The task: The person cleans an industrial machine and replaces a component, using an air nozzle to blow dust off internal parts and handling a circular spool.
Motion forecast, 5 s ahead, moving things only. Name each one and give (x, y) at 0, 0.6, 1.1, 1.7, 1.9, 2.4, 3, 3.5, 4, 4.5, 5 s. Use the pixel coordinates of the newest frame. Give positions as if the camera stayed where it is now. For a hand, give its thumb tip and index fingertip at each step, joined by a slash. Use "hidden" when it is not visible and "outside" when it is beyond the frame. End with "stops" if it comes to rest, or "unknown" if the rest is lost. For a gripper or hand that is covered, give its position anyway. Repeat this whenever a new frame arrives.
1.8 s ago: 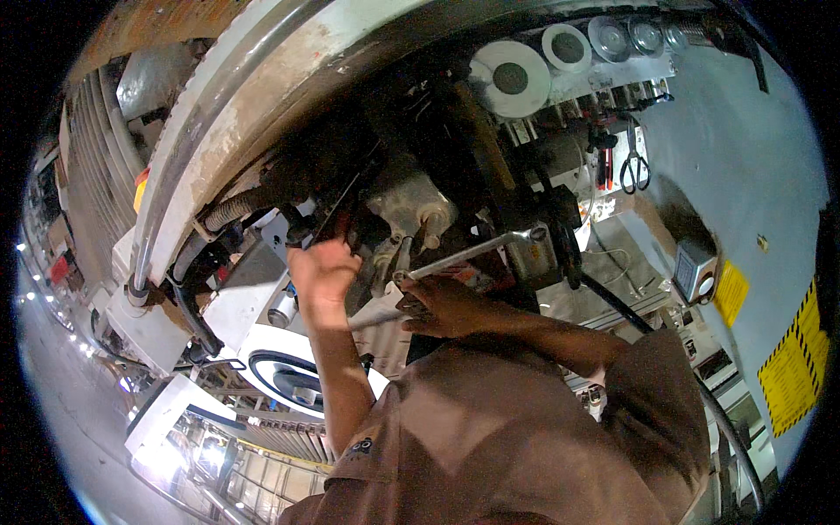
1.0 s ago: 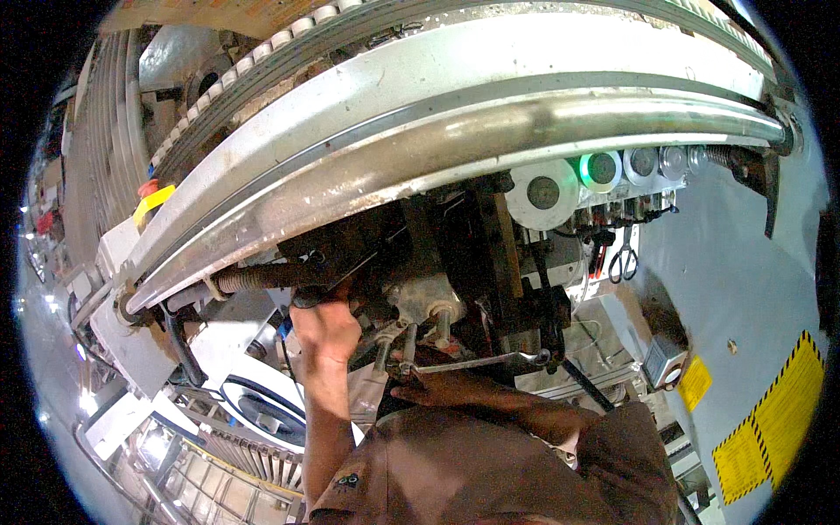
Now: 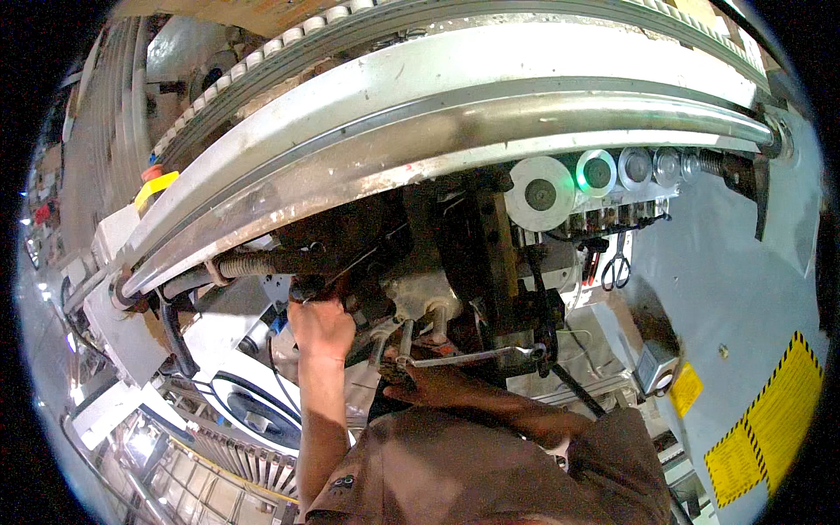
silver offset ring wrench: (470, 356) (470, 356) (470, 356) hidden hidden hidden hidden hidden hidden (419, 369) (421, 397)
left hand: (299, 277)/(318, 255) (272, 292)/(318, 288) (272, 275)/(316, 263) (322, 399)/(340, 374) (343, 405)/(353, 382) (436, 382)/(407, 329) (500, 357)/(476, 302) (461, 386)/(449, 332) (430, 418)/(443, 367) (395, 413)/(389, 366) (388, 445)/(370, 397)
right hand: (387, 394)/(389, 353) (390, 386)/(392, 336) (383, 377)/(395, 325) (454, 412)/(464, 393) (466, 415)/(474, 398) (500, 411)/(507, 396) (499, 402)/(504, 388) (491, 379)/(494, 366) (494, 360)/(497, 347) (490, 353)/(490, 340) (489, 355)/(489, 342)

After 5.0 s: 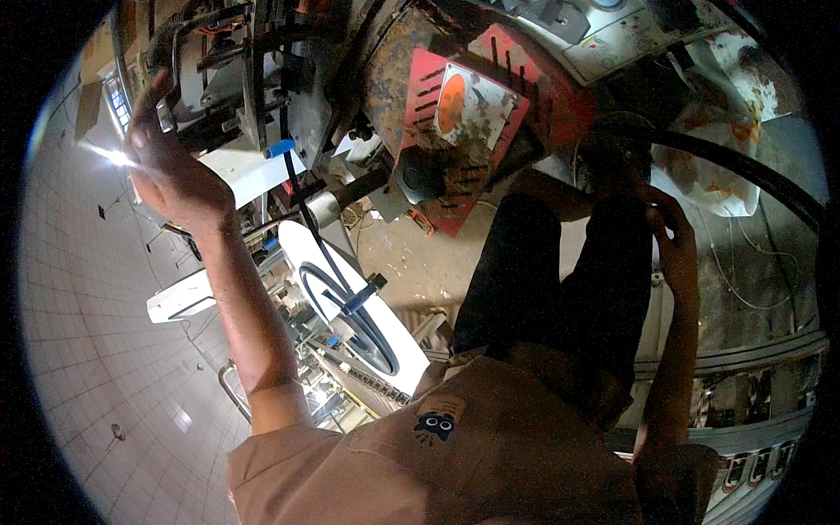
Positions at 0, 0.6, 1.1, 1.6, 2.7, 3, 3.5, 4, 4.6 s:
left hand: (131, 142)/(154, 85) (240, 90)/(247, 72) (244, 96)/(245, 86) (238, 102)/(246, 84) (238, 96)/(238, 81) (240, 95)/(241, 81) (245, 92)/(256, 69) (236, 93)/(250, 66) (233, 92)/(247, 67)
right hand: (652, 212)/(651, 194) (263, 168)/(290, 73) (296, 167)/(313, 85) (302, 187)/(316, 108) (308, 183)/(326, 126) (307, 182)/(326, 126) (307, 184)/(330, 135) (305, 178)/(330, 134) (306, 186)/(333, 145)

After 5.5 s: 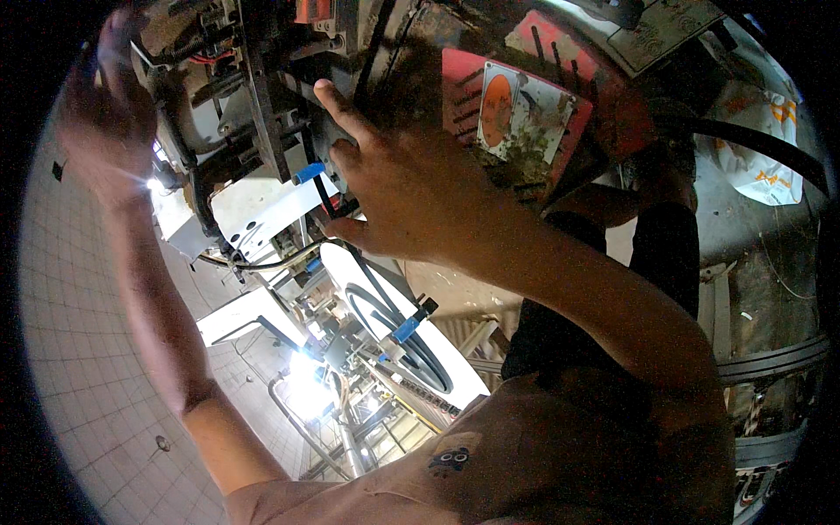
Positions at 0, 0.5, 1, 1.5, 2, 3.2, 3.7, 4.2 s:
silver offset ring wrench: (142, 56) (144, 43) (146, 35) stops

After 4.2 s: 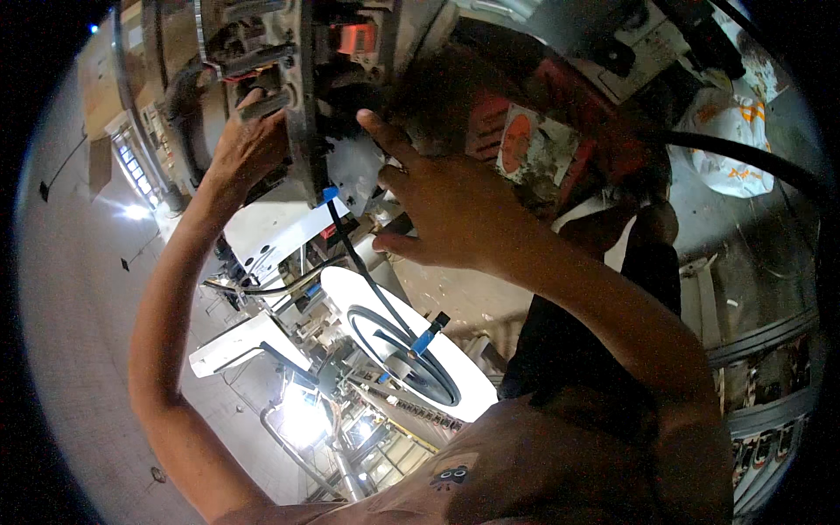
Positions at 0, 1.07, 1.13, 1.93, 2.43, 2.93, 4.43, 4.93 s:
left hand: (285, 138)/(294, 121) (282, 134)/(287, 115) (276, 128)/(282, 114) (283, 142)/(298, 111) (277, 136)/(285, 115) (277, 128)/(286, 111) (278, 124)/(291, 108) (233, 160)/(243, 129)
right hand: (387, 235)/(399, 175) (380, 229)/(386, 156) (380, 229)/(387, 159) (381, 237)/(387, 164) (382, 244)/(383, 166) (382, 240)/(387, 175) (383, 234)/(387, 161) (382, 233)/(387, 157)

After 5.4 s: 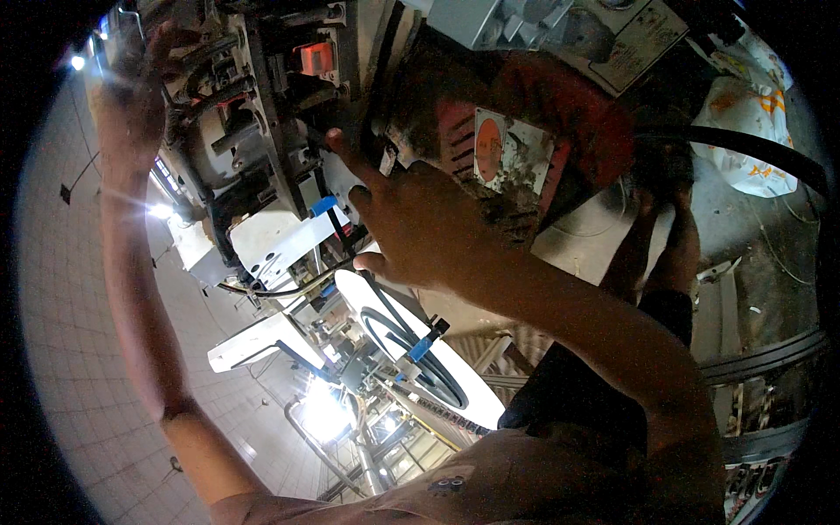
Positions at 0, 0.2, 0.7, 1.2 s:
silver offset ring wrench: (157, 81) (163, 103) (185, 115) (186, 132)
left hand: (158, 58)/(161, 29) (165, 73)/(172, 62) (162, 108)/(178, 107) (174, 158)/(189, 141)
right hand: (365, 249)/(368, 181) (364, 257)/(367, 190) (363, 251)/(375, 194) (358, 254)/(376, 197)

